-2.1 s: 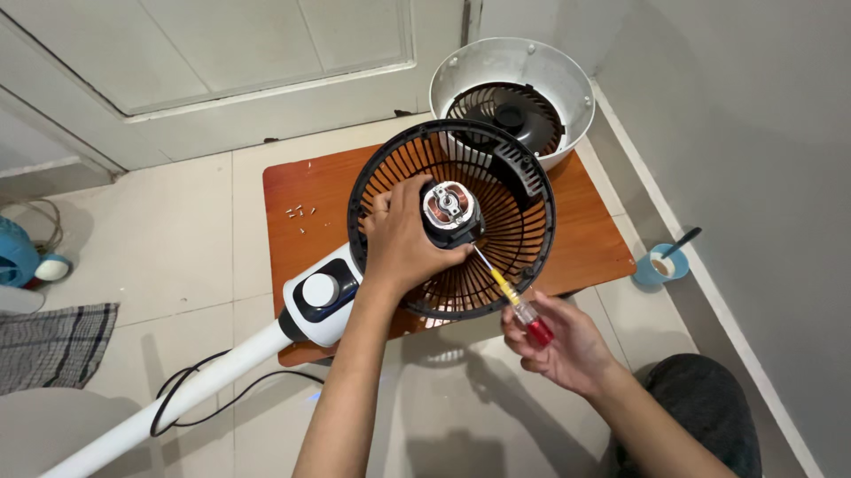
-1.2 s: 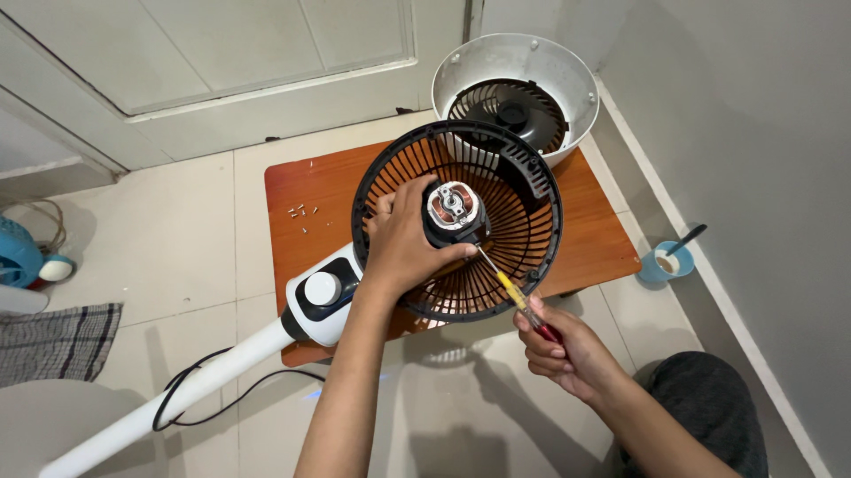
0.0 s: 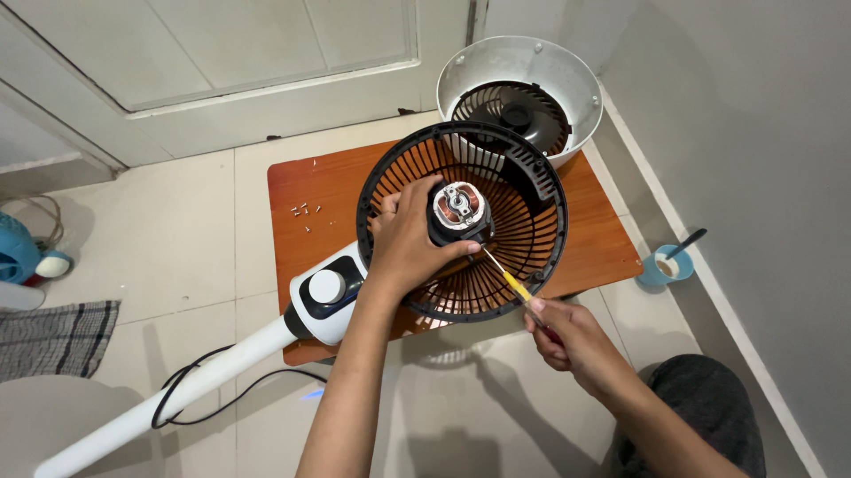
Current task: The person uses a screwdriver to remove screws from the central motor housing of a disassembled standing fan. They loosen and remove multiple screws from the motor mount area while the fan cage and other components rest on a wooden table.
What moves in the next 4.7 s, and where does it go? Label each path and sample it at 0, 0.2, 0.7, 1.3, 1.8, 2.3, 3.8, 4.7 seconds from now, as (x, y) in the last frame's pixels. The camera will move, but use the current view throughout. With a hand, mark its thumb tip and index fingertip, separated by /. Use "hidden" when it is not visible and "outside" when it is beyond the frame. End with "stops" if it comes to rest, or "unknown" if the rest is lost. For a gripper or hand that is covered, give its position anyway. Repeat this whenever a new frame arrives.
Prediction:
right hand: (538, 300)/(535, 330) (538, 300)/(536, 330) (536, 299)/(533, 331) (518, 319)/(535, 316) (545, 295)/(526, 317) (512, 310)/(520, 322) (541, 316)/(550, 311) (526, 301)/(523, 320)

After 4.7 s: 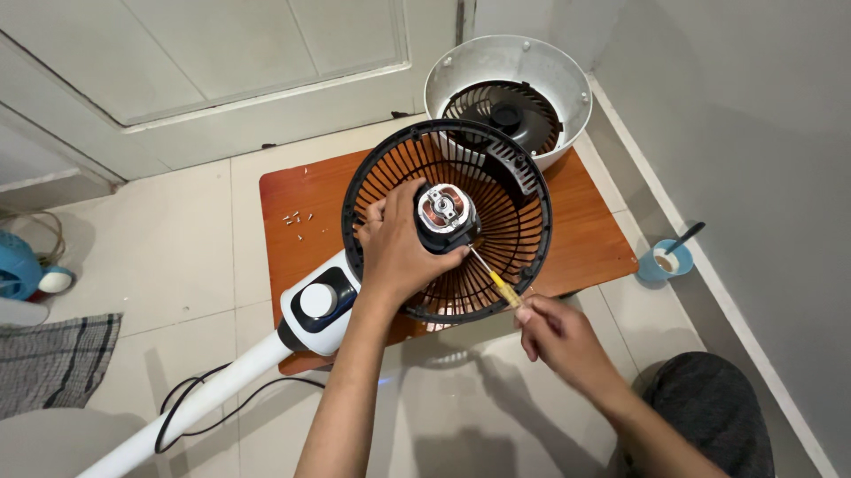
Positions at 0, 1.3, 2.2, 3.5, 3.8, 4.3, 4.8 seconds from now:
right hand: (519, 307)/(517, 326) (525, 317)/(529, 306) (525, 318)/(526, 305) (520, 314)/(531, 313) (525, 307)/(515, 324) (525, 314)/(533, 302) (530, 304)/(522, 304)

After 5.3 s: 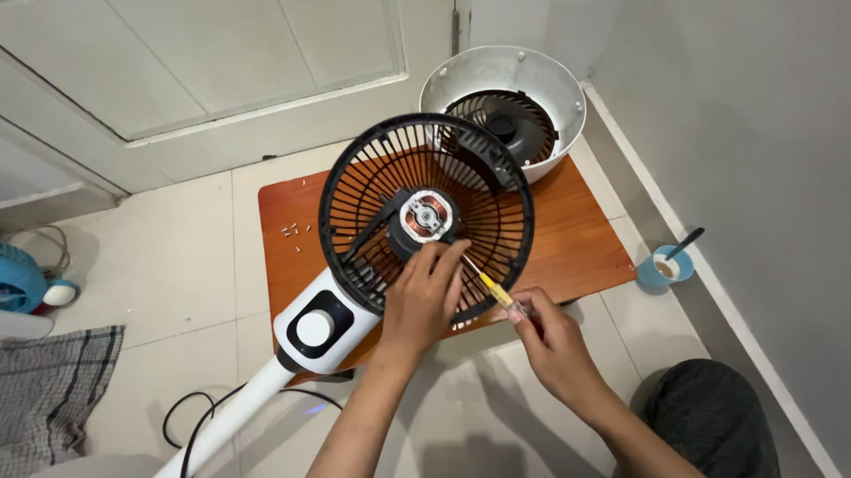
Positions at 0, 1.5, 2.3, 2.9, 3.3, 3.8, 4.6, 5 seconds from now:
red and yellow screwdriver: (499, 292) (500, 275) stops
left hand: (458, 270)/(465, 244) (454, 255)/(457, 229) stops
right hand: (513, 311)/(512, 307) (519, 289)/(513, 287) (514, 297)/(509, 286) (513, 292)/(515, 282) (512, 289)/(503, 300) (510, 291)/(513, 290) (515, 286)/(513, 282) (513, 288)/(512, 279)

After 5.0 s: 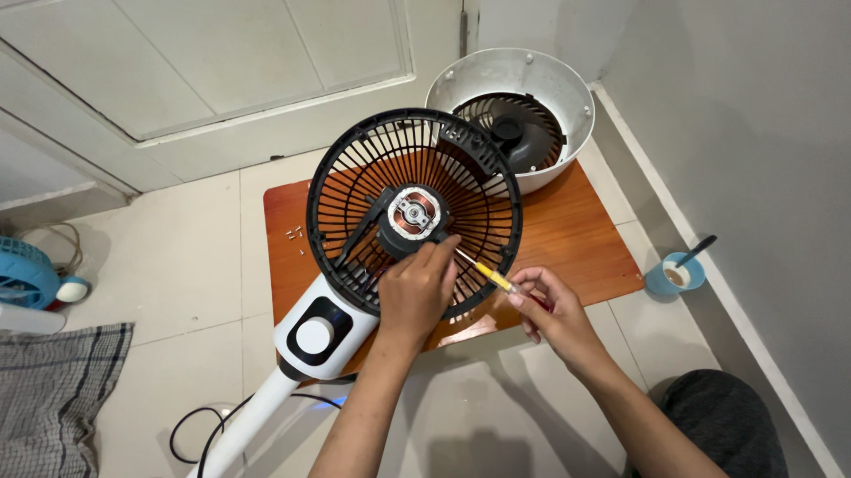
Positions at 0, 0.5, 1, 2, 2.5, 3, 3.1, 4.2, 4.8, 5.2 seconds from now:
red and yellow screwdriver: (500, 281) (500, 284) (508, 291) (619, 268) (616, 269) (613, 262) (607, 260) (509, 205) (376, 123) (363, 129)
left hand: (452, 261)/(454, 238) (452, 260)/(458, 248) (457, 261)/(461, 249) (568, 253)/(565, 243) (564, 252)/(564, 240) (593, 292)/(574, 232) (590, 301)/(585, 253) (392, 244)/(363, 197) (406, 250)/(360, 196) (414, 261)/(365, 197)
right hand: (514, 296)/(513, 287) (512, 299)/(509, 292) (523, 310)/(521, 303) (634, 284)/(625, 285) (628, 281)/(622, 284) (630, 276)/(613, 277) (626, 275)/(603, 274) (522, 186)/(515, 179) (360, 99)/(355, 80) (342, 110)/(338, 96)

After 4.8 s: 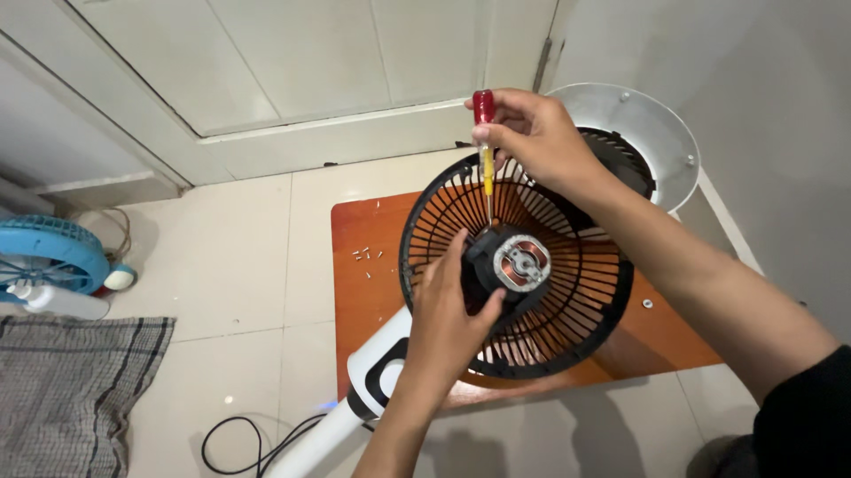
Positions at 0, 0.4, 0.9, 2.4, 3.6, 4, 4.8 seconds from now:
red and yellow screwdriver: (487, 157) (471, 161) (466, 162) (465, 166) (463, 183) (470, 181) (465, 185)
white standing fan with black cage and exposed motor: (519, 264) (522, 265) (526, 266) (528, 269) (532, 278) stops
silver wide-head screw: hidden (489, 229) (491, 229) (493, 230) (501, 239) stops
left hand: (502, 296)/(458, 231) (506, 306)/(463, 232) (507, 302)/(468, 235) (505, 305)/(470, 241) (506, 312)/(475, 244) stops
right hand: (477, 131)/(470, 109) (455, 140)/(447, 122) (449, 146)/(439, 125) (448, 156)/(436, 115) (436, 166)/(431, 136) (450, 161)/(434, 140) (428, 175)/(415, 138)

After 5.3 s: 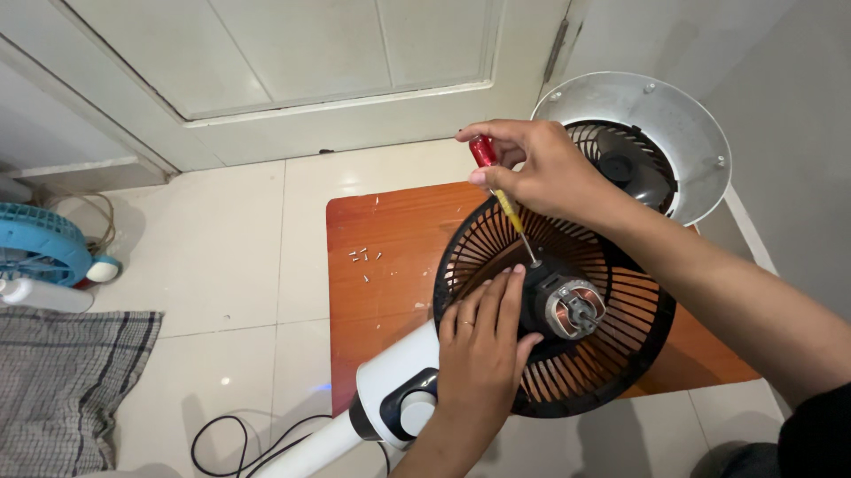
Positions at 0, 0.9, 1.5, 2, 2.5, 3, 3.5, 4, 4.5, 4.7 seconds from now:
left hand: (539, 343)/(517, 269) (551, 373)/(509, 271) stops
right hand: (474, 178)/(463, 140) (481, 179)/(464, 155) (473, 184)/(474, 140) (485, 175)/(468, 151) (486, 189)/(482, 135) (476, 191)/(456, 153) (463, 200)/(457, 159) (465, 190)/(445, 160) (476, 180)/(456, 163) (465, 177)/(482, 160)

